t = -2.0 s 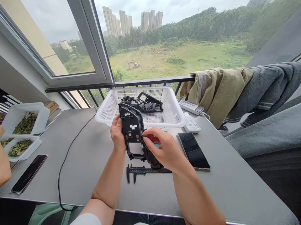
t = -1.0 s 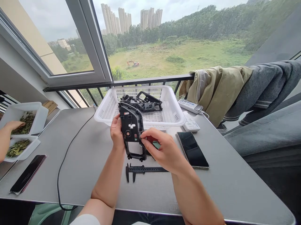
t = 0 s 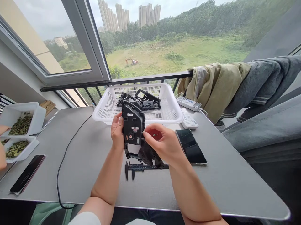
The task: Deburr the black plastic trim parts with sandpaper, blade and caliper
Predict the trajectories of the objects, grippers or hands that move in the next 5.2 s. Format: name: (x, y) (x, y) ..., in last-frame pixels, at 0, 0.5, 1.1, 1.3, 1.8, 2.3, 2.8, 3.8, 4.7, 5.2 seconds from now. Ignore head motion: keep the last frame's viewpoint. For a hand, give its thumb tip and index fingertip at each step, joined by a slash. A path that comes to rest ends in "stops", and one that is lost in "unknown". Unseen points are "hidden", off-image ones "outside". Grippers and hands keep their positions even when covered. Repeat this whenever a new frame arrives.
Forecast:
black plastic trim part: (134, 130) (126, 128) (119, 126) (119, 126) (115, 128) (120, 150) (121, 153) (131, 169) (130, 155) (130, 145)
crumpled black sandpaper: (150, 154) (144, 145) (135, 144) (138, 146) (151, 139) (163, 143) stops
black caliper: (146, 167) (146, 167) (146, 167) (146, 167) (146, 167) (146, 167) (153, 168) (151, 152) (144, 147) (151, 149)
left hand: (124, 116)/(124, 114) (114, 114)/(114, 113) (106, 115)/(109, 116) (106, 115)/(109, 115) (100, 120)/(104, 120) (115, 132)/(118, 138) (119, 137)/(122, 142) (134, 150)/(140, 150) (120, 148)/(127, 150) (127, 158)/(129, 149)
right hand: (145, 132)/(146, 135) (141, 135)/(140, 139) (134, 145)/(128, 151) (137, 143)/(130, 148) (149, 134)/(148, 135) (149, 165)/(146, 162) (159, 172)/(152, 166) (149, 155)/(146, 147) (143, 152)/(141, 145) (149, 153)/(147, 144)

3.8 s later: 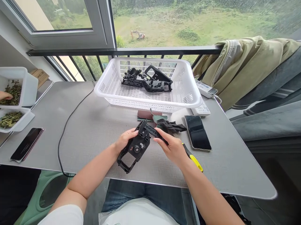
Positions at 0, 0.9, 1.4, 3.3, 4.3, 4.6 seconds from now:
black plastic trim part: (135, 149) (136, 136) (136, 126) hidden (139, 151) (144, 149)
black caliper: (157, 134) (152, 129) (160, 132) (155, 137) (163, 138) (160, 133)
left hand: (139, 131)/(145, 131) (125, 128)/(132, 130) (132, 138)/(134, 130) unknown
right hand: (155, 137)/(152, 129) (151, 133)/(147, 127) (157, 134)/(155, 126) (152, 140)/(149, 133) (162, 133)/(150, 127) (155, 135)/(153, 127)

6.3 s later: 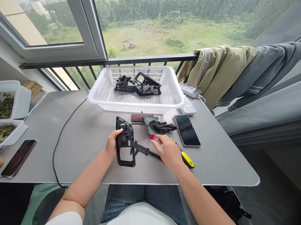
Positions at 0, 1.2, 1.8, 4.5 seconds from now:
black plastic trim part: (125, 142) (134, 150) (146, 150) hidden
small red tool: (152, 136) (143, 143) (156, 139) (154, 140)
left hand: (123, 129)/(126, 131) (140, 139)/(137, 137) (152, 150)/(154, 143) (134, 85)/(132, 84)
right hand: (151, 141)/(153, 138) (142, 142)/(140, 144) (158, 144)/(156, 137) (141, 88)/(141, 89)

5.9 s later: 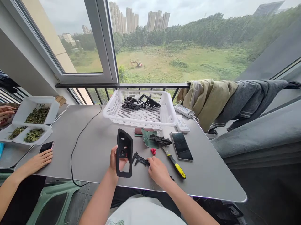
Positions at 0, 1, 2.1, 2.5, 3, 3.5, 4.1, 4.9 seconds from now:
black plastic trim part: (124, 153) (133, 158) (126, 152) (126, 153) (127, 153) (129, 154) (131, 156) (130, 157)
black caliper: (147, 163) (144, 159) (140, 155) (140, 155) (140, 155) (143, 157) stops
left hand: (118, 145)/(124, 144) (133, 157)/(140, 149) (125, 149)/(132, 142) (126, 150)/(133, 143) (126, 150)/(132, 142) (128, 153)/(134, 144) (130, 152)/(136, 152) (124, 145)/(133, 149)
right hand: (152, 168)/(146, 163) (144, 157)/(146, 158) (187, 156)/(190, 153) (184, 157)/(192, 152) (182, 153)/(193, 152) (152, 160)/(152, 149) (139, 161)/(147, 163) (144, 162)/(141, 158)

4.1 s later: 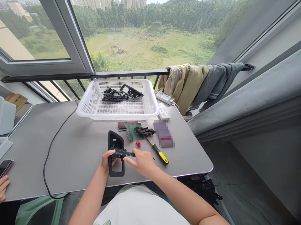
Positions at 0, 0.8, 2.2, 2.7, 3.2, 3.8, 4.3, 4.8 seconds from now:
black caliper: (130, 154) (128, 155) (132, 157) (131, 158) (134, 159) (134, 168) (134, 168) (136, 157)
left hand: (115, 150)/(121, 148) (108, 144)/(118, 146) (104, 142)/(115, 138) (106, 142)/(116, 138) (105, 141)/(118, 138) (105, 137)/(117, 138) (106, 138)/(118, 137) (107, 137)/(117, 139)
right hand: (124, 158)/(133, 157) (129, 158)/(126, 153) (135, 161)/(132, 154) (135, 161)/(132, 153) (137, 165)/(133, 153) (134, 172)/(140, 169) (135, 171)/(131, 163) (137, 161)/(133, 153)

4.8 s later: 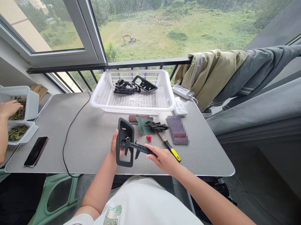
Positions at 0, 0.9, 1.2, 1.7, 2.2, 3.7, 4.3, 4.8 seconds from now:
black plastic trim part: (125, 142) (128, 146) (129, 146) (130, 145) (129, 145) (113, 141) (112, 139) (137, 146)
black caliper: (147, 150) (152, 143) (152, 144) (152, 142) (152, 142) (149, 148) (148, 142) (152, 140)
left hand: (118, 128)/(127, 131) (125, 129)/(132, 134) (125, 131)/(132, 134) (123, 129)/(131, 132) (124, 130)/(131, 133) (99, 139)/(106, 128) (114, 137)/(109, 135) (124, 143)/(128, 143)
right hand: (147, 155)/(143, 146) (151, 147)/(148, 139) (150, 148)/(148, 139) (150, 145)/(148, 137) (150, 144)/(149, 137) (150, 152)/(147, 142) (147, 147)/(144, 140) (149, 145)/(146, 140)

